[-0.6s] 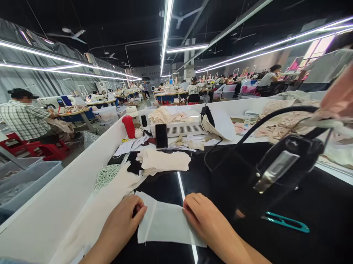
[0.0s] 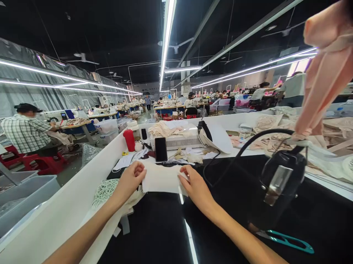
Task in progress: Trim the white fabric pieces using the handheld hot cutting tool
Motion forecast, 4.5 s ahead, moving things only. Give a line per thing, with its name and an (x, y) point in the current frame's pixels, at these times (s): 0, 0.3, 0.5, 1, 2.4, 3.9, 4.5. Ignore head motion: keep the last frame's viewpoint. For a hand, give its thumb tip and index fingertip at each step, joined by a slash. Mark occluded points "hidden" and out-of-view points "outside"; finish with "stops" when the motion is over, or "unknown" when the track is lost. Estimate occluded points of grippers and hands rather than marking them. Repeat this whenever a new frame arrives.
white fabric piece: hidden hidden hidden hidden (133, 213) (166, 243) (198, 261)
left hand: (147, 169)/(145, 170) (152, 167)/(150, 164) (153, 170)/(151, 168) (130, 171)/(131, 173) (131, 196)/(129, 201) (163, 215)/(166, 215) (186, 257)/(196, 262)
right hand: (182, 175)/(181, 175) (181, 168)/(178, 166) (181, 169)/(179, 165) (177, 172)/(175, 172) (141, 200)/(144, 217) (181, 256)/(187, 255) outside

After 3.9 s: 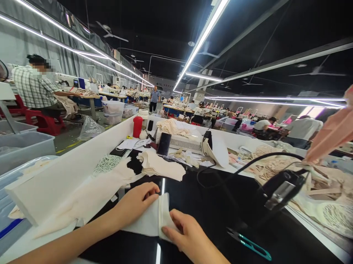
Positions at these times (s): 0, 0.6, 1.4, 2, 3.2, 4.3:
white fabric piece: (153, 219) (176, 239) (161, 238) (152, 238) (149, 238) (149, 237)
black handheld hot cutting tool: (279, 194) (279, 194) (276, 191) (219, 175) (204, 170) (207, 172)
left hand: (157, 196)/(158, 198) (168, 234)/(175, 240) (190, 253)/(196, 248) (197, 260)/(194, 244) (196, 257)/(195, 244) (196, 253)/(195, 243)
right hand: (164, 231)/(169, 232) outside (281, 207)/(268, 184) (216, 186)/(222, 172) (211, 185)/(211, 173) (213, 188)/(213, 176)

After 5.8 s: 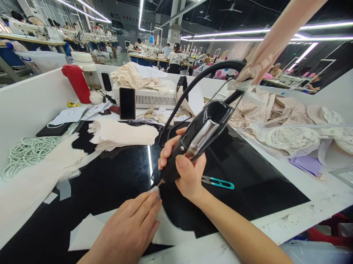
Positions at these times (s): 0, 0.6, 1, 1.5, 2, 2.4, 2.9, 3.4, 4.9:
white fabric piece: (109, 219) (108, 219) (108, 219) (108, 219) (108, 221) (139, 209) (112, 209) stops
black handheld hot cutting tool: (196, 140) (197, 142) (195, 142) (193, 143) (192, 143) (234, 152) (249, 167) (248, 168) (252, 179)
left hand: (157, 219)/(163, 201) (157, 218)/(163, 200) (157, 218)/(163, 201) (157, 218)/(162, 200) (156, 217)/(162, 201) (138, 202)/(147, 188) (169, 231)/(173, 218) (165, 233)/(169, 219) (164, 233)/(169, 217)
right hand: (176, 155)/(180, 139) (173, 156)/(181, 136) (171, 156)/(179, 138) (171, 161)/(177, 139) (168, 160)/(176, 139) (208, 167)/(208, 145) (220, 189)/(218, 156) (220, 197)/(216, 169) (220, 207)/(217, 173)

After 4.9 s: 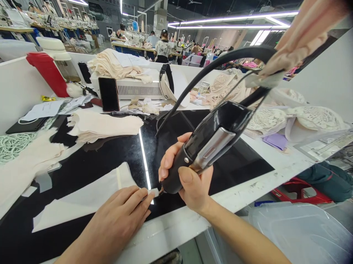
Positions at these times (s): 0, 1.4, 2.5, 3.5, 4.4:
white fabric piece: (97, 194) (93, 194) (89, 190) (89, 190) (85, 195)
black handheld hot cutting tool: (207, 145) (209, 139) (207, 141) (201, 140) (183, 133)
left hand: (147, 209)/(153, 197) (149, 203)/(157, 192) (133, 200)/(143, 193) (133, 197)/(139, 195) (129, 197)/(140, 196)
right hand: (179, 170)/(183, 146) (181, 165)/(184, 137) (179, 167)/(184, 139) (172, 165)/(179, 140) (157, 150)/(167, 131)

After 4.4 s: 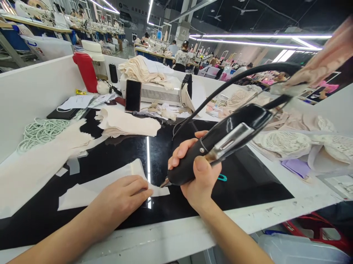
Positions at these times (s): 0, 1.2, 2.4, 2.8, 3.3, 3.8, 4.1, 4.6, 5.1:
black handheld hot cutting tool: (220, 143) (215, 147) (231, 157) (231, 155) (232, 154) (229, 154) stops
left hand: (143, 194)/(153, 195) (143, 194)/(153, 195) (142, 195)/(152, 194) (151, 198)/(159, 195) (153, 196)/(162, 192) (153, 195)/(162, 192) (153, 195)/(164, 191) (151, 197)/(164, 189) (152, 198)/(164, 191)
right hand: (195, 155)/(199, 138) (192, 154)/(198, 140) (205, 169)/(209, 148) (204, 167)/(208, 147) (204, 169)/(207, 147) (202, 167)/(205, 146) stops

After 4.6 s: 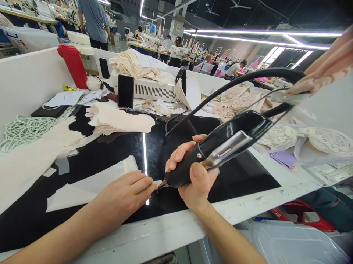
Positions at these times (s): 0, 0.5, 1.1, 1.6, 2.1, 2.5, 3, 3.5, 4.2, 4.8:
white fabric piece: (98, 183) (99, 182) (98, 182) (98, 182) (97, 182) (98, 179) (98, 179) (130, 176) (126, 205) (121, 203)
black handheld hot cutting tool: (218, 147) (218, 146) (216, 141) (216, 141) (211, 142) (210, 148) (206, 148) (206, 142) (203, 132) (192, 127)
left hand: (146, 194)/(158, 185) (147, 194)/(158, 187) (147, 194)/(156, 190) (146, 194)/(156, 191) (146, 193)/(154, 189) (138, 195)/(147, 192) (138, 196)/(150, 193) (124, 188)/(132, 183) (144, 182)/(153, 167) (140, 186)/(154, 164)
right hand: (190, 162)/(196, 141) (192, 160)/(196, 140) (193, 151)/(199, 137) (193, 153)/(197, 137) (188, 152)/(194, 136) (185, 164)/(190, 141) (177, 164)/(185, 143) (180, 153)/(189, 136) (182, 139)/(187, 134) (169, 134)/(179, 132)

